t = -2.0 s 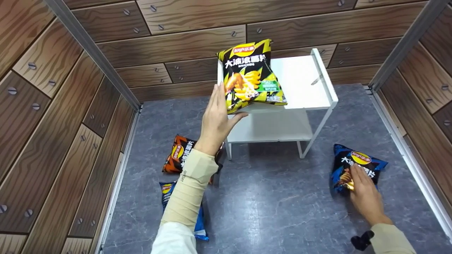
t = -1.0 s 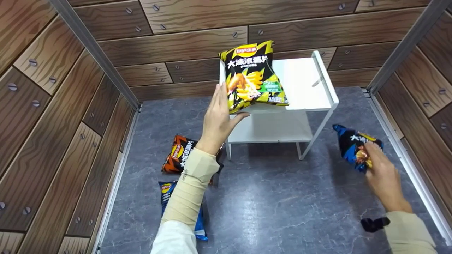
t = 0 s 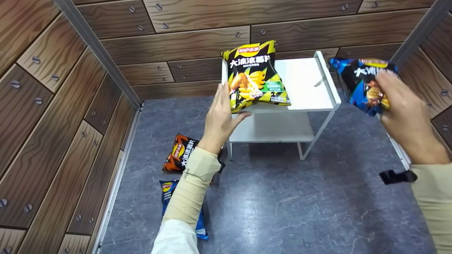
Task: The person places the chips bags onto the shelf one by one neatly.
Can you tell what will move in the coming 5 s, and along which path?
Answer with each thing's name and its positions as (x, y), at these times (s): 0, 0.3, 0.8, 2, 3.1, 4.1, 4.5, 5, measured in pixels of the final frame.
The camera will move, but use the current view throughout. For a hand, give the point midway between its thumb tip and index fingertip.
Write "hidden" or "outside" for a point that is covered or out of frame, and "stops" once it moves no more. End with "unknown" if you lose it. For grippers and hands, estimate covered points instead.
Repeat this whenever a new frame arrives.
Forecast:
blue and black chips bag: (367, 85) (355, 72) (317, 69) (307, 77) (314, 78) stops
right hand: (383, 95) (373, 82) (336, 77) (306, 92) (344, 95) (330, 108) stops

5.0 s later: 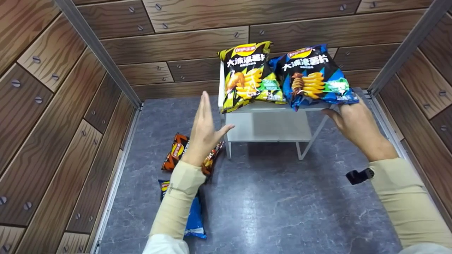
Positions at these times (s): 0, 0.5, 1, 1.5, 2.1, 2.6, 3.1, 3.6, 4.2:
orange and black chips bag: (189, 155) (189, 155) (189, 155) (191, 155) (191, 154) (190, 152) (193, 148) (199, 145) (194, 146)
left hand: (227, 114) (210, 133) (216, 151) (213, 153) (213, 153) (210, 151) (209, 147) (210, 144) (203, 147)

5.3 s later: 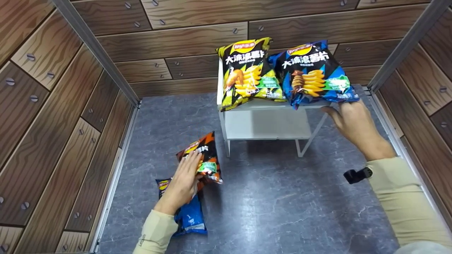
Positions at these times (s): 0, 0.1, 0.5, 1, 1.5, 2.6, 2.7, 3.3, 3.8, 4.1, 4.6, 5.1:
orange and black chips bag: (201, 160) (203, 162) (208, 162) (207, 165) (205, 166) (222, 165) (228, 162) (256, 151) (265, 143) (270, 136) (280, 127) (285, 123)
left hand: (209, 166) (212, 167) (216, 166) (216, 170) (213, 172) (227, 169) (232, 166) (261, 154) (276, 147) (284, 141) (292, 133) (296, 131)

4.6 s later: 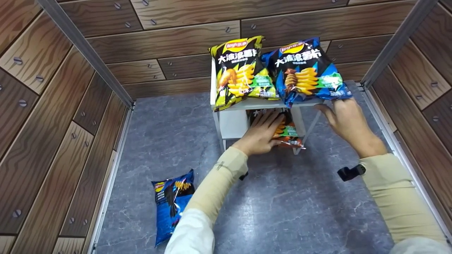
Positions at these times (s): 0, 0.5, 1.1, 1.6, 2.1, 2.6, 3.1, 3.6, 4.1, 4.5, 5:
orange and black chips bag: (275, 126) (280, 122) stops
blue and black chips bag: (176, 206) (176, 206) (176, 206) (176, 206) (176, 206) (176, 206) (176, 206) (176, 206) (179, 203) (179, 201) (179, 196)
left hand: (287, 131) (291, 129) (290, 128) (286, 131) (274, 142) (243, 152) (210, 175) (203, 196) (205, 195) (202, 190) (193, 186)

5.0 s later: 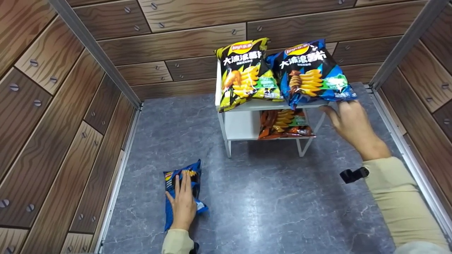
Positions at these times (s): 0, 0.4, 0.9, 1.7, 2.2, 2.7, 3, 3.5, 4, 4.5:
blue and black chips bag: (184, 195) (193, 179) (198, 172) (203, 175) (202, 176) (199, 177) stops
left hand: (198, 186) (196, 173) (193, 164) (195, 170) (189, 168) (206, 168) (214, 175) (218, 189) (213, 190) (208, 181)

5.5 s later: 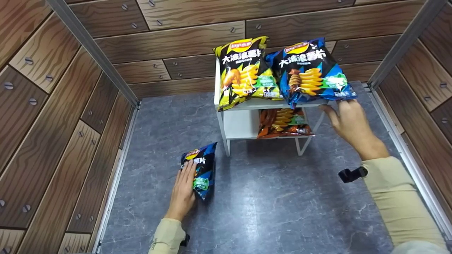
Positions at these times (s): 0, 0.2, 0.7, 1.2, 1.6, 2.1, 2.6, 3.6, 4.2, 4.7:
blue and black chips bag: (198, 170) (197, 172) (203, 177) (218, 174) (228, 172) (236, 169) (242, 152) (247, 127) (247, 121) (251, 121)
left hand: (198, 176) (197, 178) (203, 181) (212, 178) (222, 174) (230, 171) (233, 157) (244, 130) (248, 124) (258, 127)

